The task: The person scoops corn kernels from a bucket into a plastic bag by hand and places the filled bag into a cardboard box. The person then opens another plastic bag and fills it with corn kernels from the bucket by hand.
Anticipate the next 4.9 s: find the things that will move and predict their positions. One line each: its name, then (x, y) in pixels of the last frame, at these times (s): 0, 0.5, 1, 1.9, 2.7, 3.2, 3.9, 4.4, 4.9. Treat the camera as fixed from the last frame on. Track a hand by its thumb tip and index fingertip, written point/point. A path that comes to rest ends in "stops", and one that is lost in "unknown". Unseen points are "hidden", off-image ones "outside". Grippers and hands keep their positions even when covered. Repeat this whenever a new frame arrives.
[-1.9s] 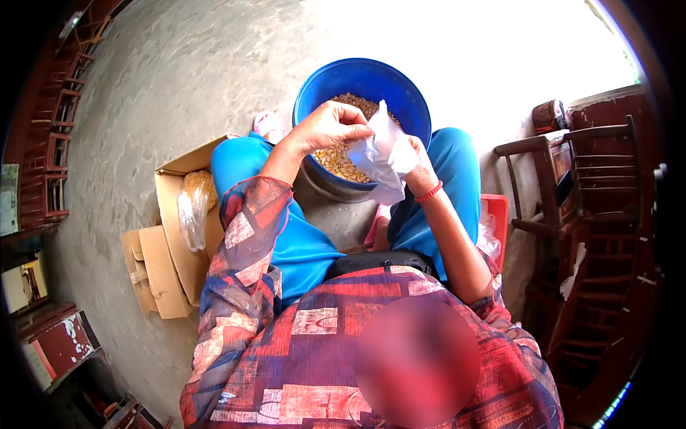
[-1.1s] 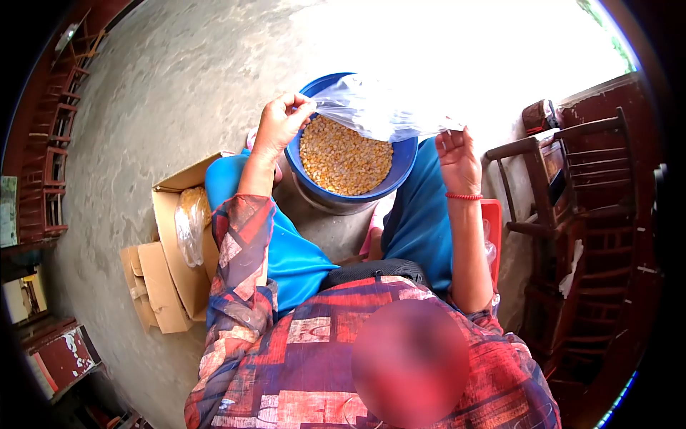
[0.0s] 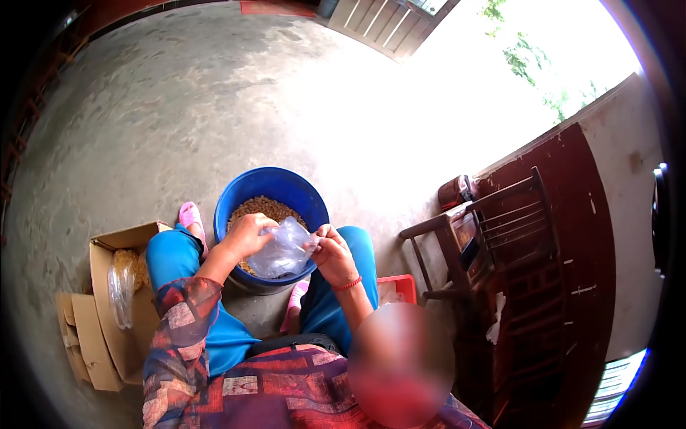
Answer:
clear plastic bag: (282, 249) (292, 250) (281, 253) (262, 251) (285, 236) (296, 244) (284, 244) (283, 243) (270, 242)
left hand: (273, 236)/(278, 223) (283, 254)/(295, 235) (283, 239)/(283, 239) (266, 202)/(272, 204) (266, 219)/(262, 219) (272, 222)/(280, 213) (266, 206)/(269, 226) (262, 208)/(265, 202) (252, 208)/(253, 202)
right hand: (321, 238)/(322, 234) (326, 230)/(324, 225) (315, 221)/(311, 213) (283, 249)/(271, 242) (295, 238)/(289, 219) (291, 242)/(285, 227) (276, 251)/(270, 245) (280, 252)/(274, 250) (300, 233)/(297, 212)

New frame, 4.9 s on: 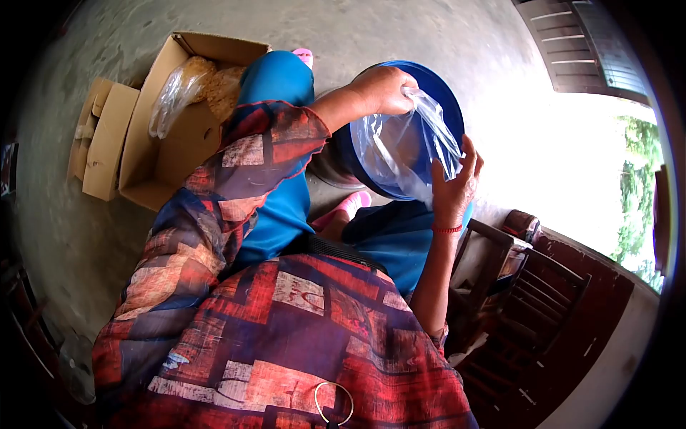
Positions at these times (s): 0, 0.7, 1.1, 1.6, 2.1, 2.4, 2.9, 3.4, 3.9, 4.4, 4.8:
clear plastic bag: (405, 145) (410, 127) (415, 105) (411, 103) (413, 103) (412, 98) (407, 98) (411, 108) (410, 111) (404, 110) (410, 107)
left hand: (411, 100)/(414, 96) (409, 70)/(406, 74) (396, 49)/(405, 46) (404, 52)/(401, 55) (380, 62)/(391, 59) (394, 51)/(394, 50) (395, 28)/(401, 28) (404, 69)/(413, 62) (397, 93)/(397, 65) (393, 73)/(396, 64) (392, 71)/(396, 68)
right hand: (442, 161)/(457, 142) (469, 124)/(460, 127) (463, 95)/(459, 98) (451, 91)/(446, 89) (456, 107)/(450, 102) (469, 98)/(467, 91) (434, 80)/(430, 66) (436, 101)/(439, 76) (456, 104)/(457, 91) (398, 101)/(399, 92) (403, 91)/(404, 79)

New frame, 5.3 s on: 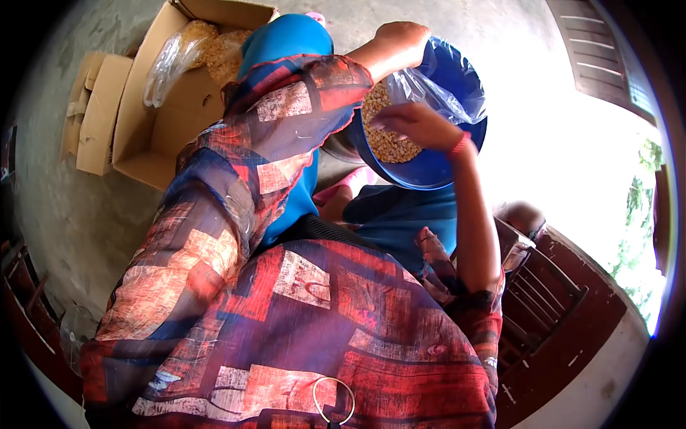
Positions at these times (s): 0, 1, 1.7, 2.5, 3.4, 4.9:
clear plastic bag: (437, 88) (434, 89) (422, 91) (436, 90) (435, 88) (422, 92)
handful of corn kernels: hidden hidden hidden hidden (392, 124) (460, 66)
right hand: (385, 120)/(377, 119) (372, 121)/(371, 127) (448, 54)/(441, 52) (370, 111)/(364, 97) (380, 108)/(375, 116) (482, 53)/(468, 50)

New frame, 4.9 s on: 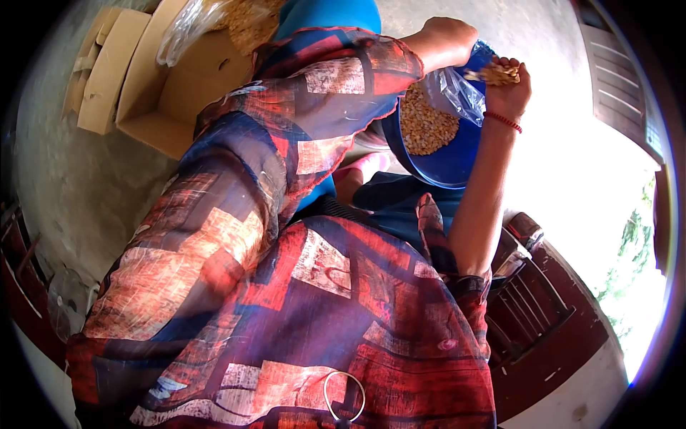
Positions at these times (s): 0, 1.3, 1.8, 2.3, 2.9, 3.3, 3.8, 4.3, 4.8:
clear plastic bag: (457, 90) (475, 89) (471, 91) (470, 91) (468, 90) (457, 90) (466, 86) (467, 89) (468, 92)
handful of corn kernels: hidden hidden hidden (448, 138) (475, 139) (500, 92) hidden hidden hidden
right hand: (523, 66)/(511, 60) (428, 98)/(422, 89) (388, 130)/(383, 121) (451, 120)/(439, 122) (490, 118)/(479, 125) (522, 89)/(513, 82) (466, 103)/(451, 102) (402, 132)/(400, 123) (400, 129)/(395, 130)

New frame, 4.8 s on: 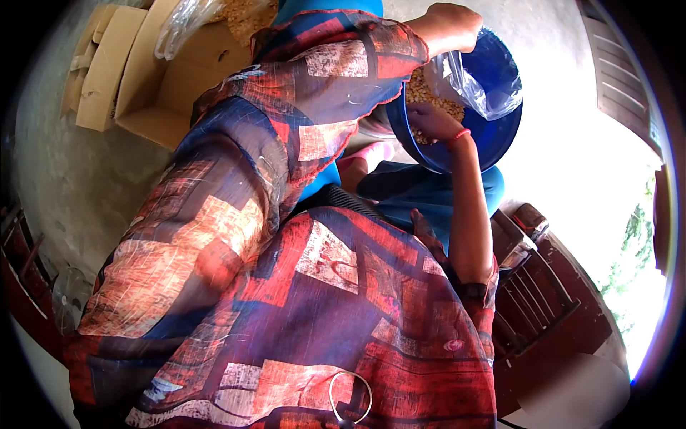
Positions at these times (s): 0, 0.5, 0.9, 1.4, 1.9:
clear plastic bag: (474, 79) (473, 78) (463, 78) (460, 77) (473, 79)
handful of corn kernels: hidden (462, 114) (513, 88) hidden hidden
right hand: (405, 116)/(400, 118) (468, 90)/(461, 105) (523, 70)/(515, 75) (517, 78)/(506, 76) (401, 100)/(399, 86)

